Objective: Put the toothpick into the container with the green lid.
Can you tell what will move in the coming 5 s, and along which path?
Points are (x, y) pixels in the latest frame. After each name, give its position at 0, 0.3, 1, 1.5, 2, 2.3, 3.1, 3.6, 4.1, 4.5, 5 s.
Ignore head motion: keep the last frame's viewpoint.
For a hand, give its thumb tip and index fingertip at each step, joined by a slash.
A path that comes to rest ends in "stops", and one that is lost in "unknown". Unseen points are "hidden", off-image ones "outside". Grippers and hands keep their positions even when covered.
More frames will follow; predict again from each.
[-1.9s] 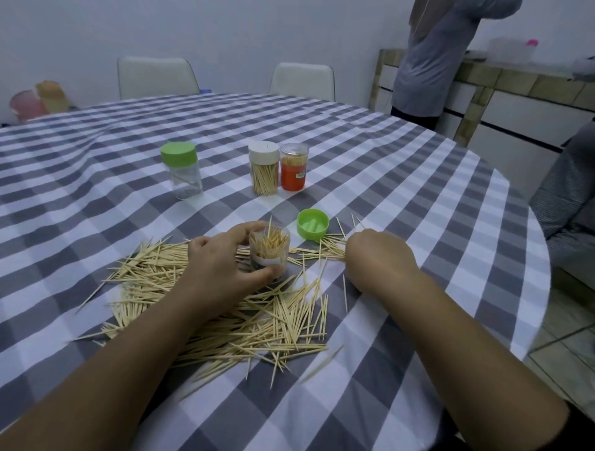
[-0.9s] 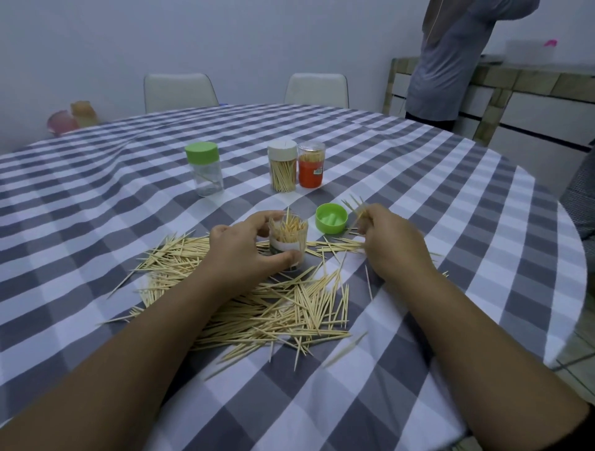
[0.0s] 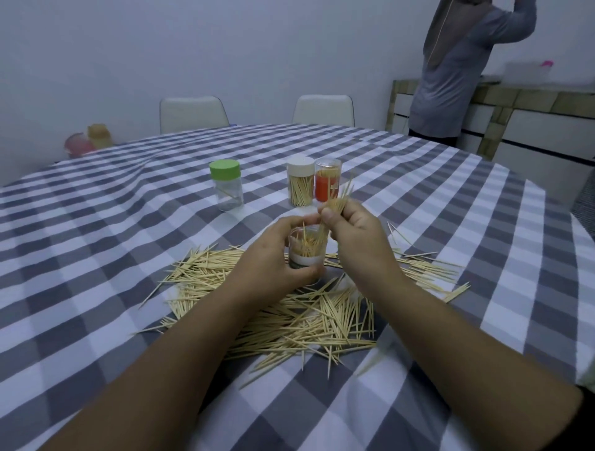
small bunch of toothpicks: (334, 213) (322, 223) (308, 235) hidden hidden hidden hidden hidden hidden hidden hidden
small bunch of toothpicks: hidden hidden hidden hidden hidden hidden (415, 266) (402, 260) (401, 261) (375, 210) (318, 213)
left hand: (325, 268)/(316, 215) (328, 267)/(312, 212) (327, 259)/(301, 195) (327, 262)/(285, 183) (330, 258)/(308, 202) (330, 260)/(311, 210) (330, 260)/(311, 208) (329, 261)/(312, 210) (330, 261)/(312, 209) (330, 262)/(297, 199) (328, 257)/(290, 196)
right hand: (325, 207)/(310, 211) (314, 220)/(301, 213) (312, 224)/(308, 187) (322, 223)/(310, 196) (322, 223)/(314, 198) (433, 279)/(416, 275) (413, 280)/(406, 247) (425, 260)/(412, 257) (426, 263)/(415, 262) (367, 210)/(358, 213) (310, 214)/(298, 215)

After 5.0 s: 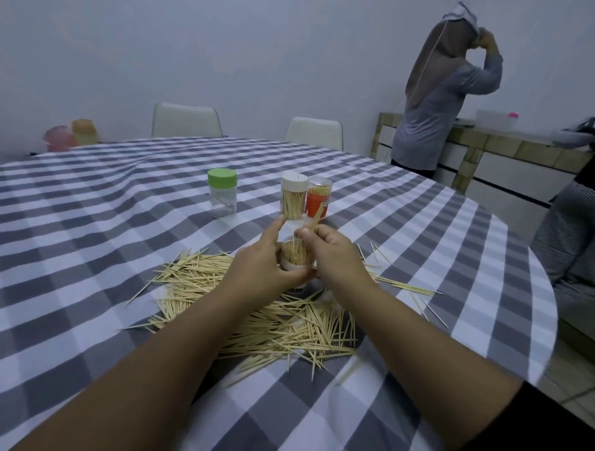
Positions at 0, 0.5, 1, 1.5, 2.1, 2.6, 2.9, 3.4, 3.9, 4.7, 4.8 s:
small bunch of toothpicks: hidden hidden hidden hidden hidden hidden hidden (361, 272) (348, 273) (347, 250) (346, 247)
left hand: (316, 268)/(284, 209) (304, 270)/(284, 209) (314, 269)/(304, 214) (312, 270)/(309, 215) (312, 270)/(303, 213) (313, 271)/(303, 213) (314, 271)/(303, 212) (315, 271)/(305, 210) (315, 272)/(303, 210) (316, 273)/(299, 211) (317, 273)/(297, 209)
right hand: (303, 227)/(291, 226) (287, 229)/(285, 211) (361, 236)/(350, 232) (429, 280)/(414, 280) (414, 303)/(415, 299) (384, 281)/(377, 283) (376, 240)/(391, 261) (368, 256)/(353, 260) (353, 277)/(354, 273) (356, 265)/(349, 257) (350, 251)/(345, 250)

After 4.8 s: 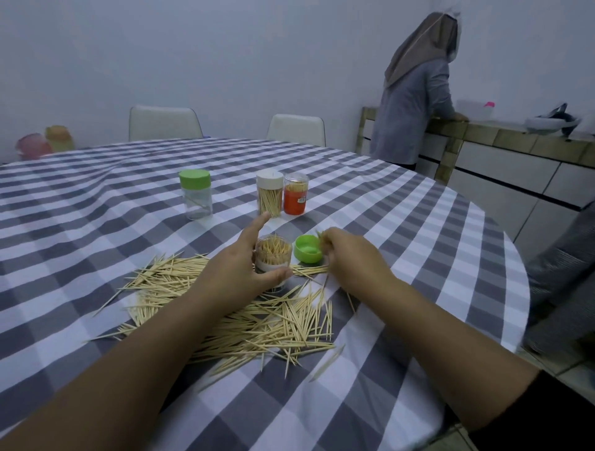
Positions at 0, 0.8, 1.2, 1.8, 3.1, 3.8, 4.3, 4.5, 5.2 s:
open clear toothpick container with white and teal label: (273, 261) (272, 259) (274, 259) (272, 261) (273, 263) (261, 261) stops
small bunch of toothpicks: (323, 242) (282, 226) (278, 239) hidden hidden hidden hidden hidden hidden
left hand: (292, 269)/(270, 206) (291, 266)/(263, 202) (291, 266)/(265, 204) (291, 268)/(276, 204) (292, 268)/(287, 224) (280, 265)/(263, 209) (275, 265)/(256, 208) (276, 265)/(257, 208) (280, 267)/(260, 208)
right hand: (327, 245)/(321, 244) (274, 226)/(266, 221) (282, 211)/(278, 194) (298, 216)/(284, 203) (341, 261)/(337, 266) (279, 277)/(289, 262) (309, 269)/(294, 274) (317, 299)/(304, 286) (314, 276)/(309, 267)

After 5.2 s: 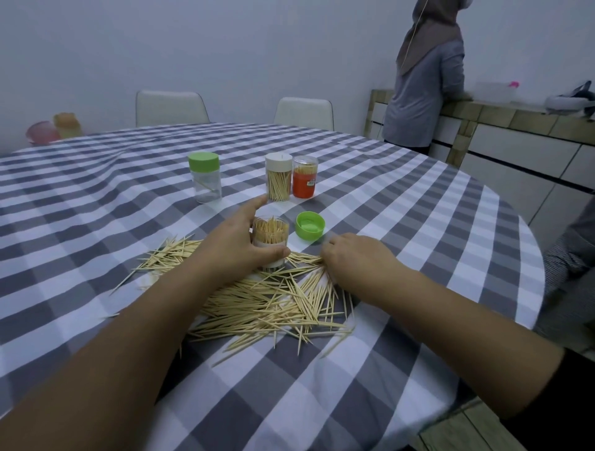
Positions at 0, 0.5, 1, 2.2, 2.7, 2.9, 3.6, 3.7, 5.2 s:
small bunch of toothpicks: (323, 263) (322, 211) (287, 206) hidden hidden hidden hidden hidden hidden
small bunch of toothpicks: hidden hidden hidden hidden (212, 253) (215, 250) (205, 200) (203, 188) (262, 204)
left hand: (290, 249)/(270, 190) (294, 252)/(271, 190) (294, 249)/(271, 189) (224, 241)/(229, 203) (204, 256)/(217, 234) (208, 245)/(217, 248) (209, 192)/(212, 184) (206, 183)/(211, 175) (266, 195)/(280, 191)
right hand: (324, 258)/(319, 249) (320, 209)/(315, 218) (284, 197)/(272, 201) (260, 230)/(264, 207) (255, 239)/(262, 185) (256, 238)/(267, 183) (253, 244)/(275, 183) (250, 247)/(273, 185) (304, 194)/(294, 184)

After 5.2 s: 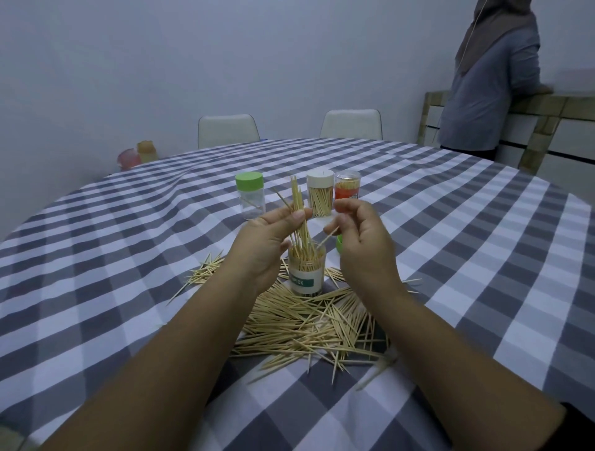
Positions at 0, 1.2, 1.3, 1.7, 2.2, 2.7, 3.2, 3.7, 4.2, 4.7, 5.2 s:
open clear toothpick container with white and teal label: (307, 272) (305, 275) (305, 276) (307, 270) (307, 266) (307, 268) (312, 266) (310, 267) (318, 262) (324, 260) (307, 266)
small bunch of toothpicks: (299, 223) (298, 245) (294, 248) (302, 246) hidden hidden hidden hidden hidden hidden hidden
small bunch of toothpicks: hidden hidden hidden hidden hidden hidden hidden hidden (289, 270) (275, 244) (239, 199)
left hand: (305, 214)/(317, 210) (321, 273)/(322, 251) (317, 273)/(318, 253) (324, 268)/(320, 247) (319, 263)/(321, 234) (319, 263)/(318, 234) (287, 268)/(291, 233) (260, 280)/(280, 250) (282, 266)/(294, 261) (265, 244)/(273, 244) (243, 200)/(251, 192)
right hand: (342, 212)/(332, 203) (299, 234)/(295, 205) (295, 239)/(290, 213) (305, 229)/(297, 219) (304, 231)/(301, 203) (304, 240)/(300, 217) (318, 222)/(310, 217) (295, 268)/(301, 213) (303, 254)/(320, 199) (310, 250)/(328, 198) (293, 265)/(305, 207)

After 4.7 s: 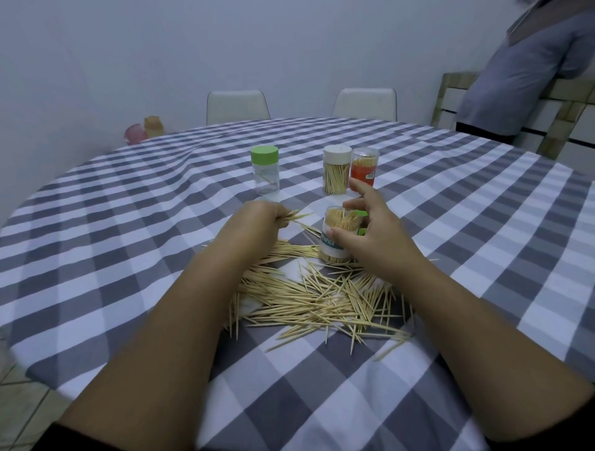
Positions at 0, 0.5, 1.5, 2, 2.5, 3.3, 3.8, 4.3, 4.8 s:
open clear toothpick container with white and teal label: (340, 235) (324, 240) (325, 244) (328, 246) (325, 249) (338, 233) (349, 223) (341, 230) (318, 243)
small bunch of toothpicks: (290, 219) (257, 170) (322, 201) (331, 216) hidden hidden hidden hidden hidden
small bunch of toothpicks: hidden hidden hidden hidden hidden hidden (308, 240) (287, 204) (278, 166)
left hand: (280, 218)/(287, 219) (260, 172)/(269, 163) (331, 203)/(337, 209) (328, 210)/(347, 209) (330, 245)/(341, 222) (290, 260)/(303, 222) (290, 235)/(298, 228) (285, 206)/(284, 192) (276, 160)/(278, 146)
right hand: (328, 224)/(348, 172) (311, 238)/(325, 179) (318, 222)/(339, 169) (338, 206)/(329, 180) (321, 214)/(314, 196) (324, 232)/(345, 171) (335, 219)/(366, 164) (326, 227)/(353, 170) (305, 245)/(322, 182)

